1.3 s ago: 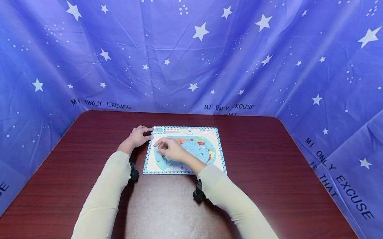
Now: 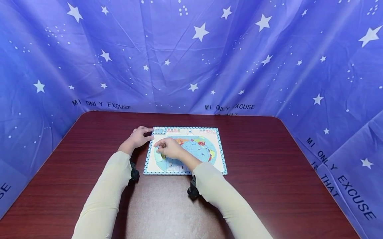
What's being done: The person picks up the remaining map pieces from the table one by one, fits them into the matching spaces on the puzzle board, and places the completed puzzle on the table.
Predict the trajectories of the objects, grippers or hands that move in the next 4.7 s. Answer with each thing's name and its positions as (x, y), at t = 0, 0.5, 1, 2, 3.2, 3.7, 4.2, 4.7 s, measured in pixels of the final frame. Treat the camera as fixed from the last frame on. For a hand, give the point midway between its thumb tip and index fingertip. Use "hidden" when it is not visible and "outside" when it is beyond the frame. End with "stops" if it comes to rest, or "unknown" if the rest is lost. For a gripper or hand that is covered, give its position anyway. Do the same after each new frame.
right hand: (157, 149) (156, 150) (158, 153) (159, 158) (154, 161) stops

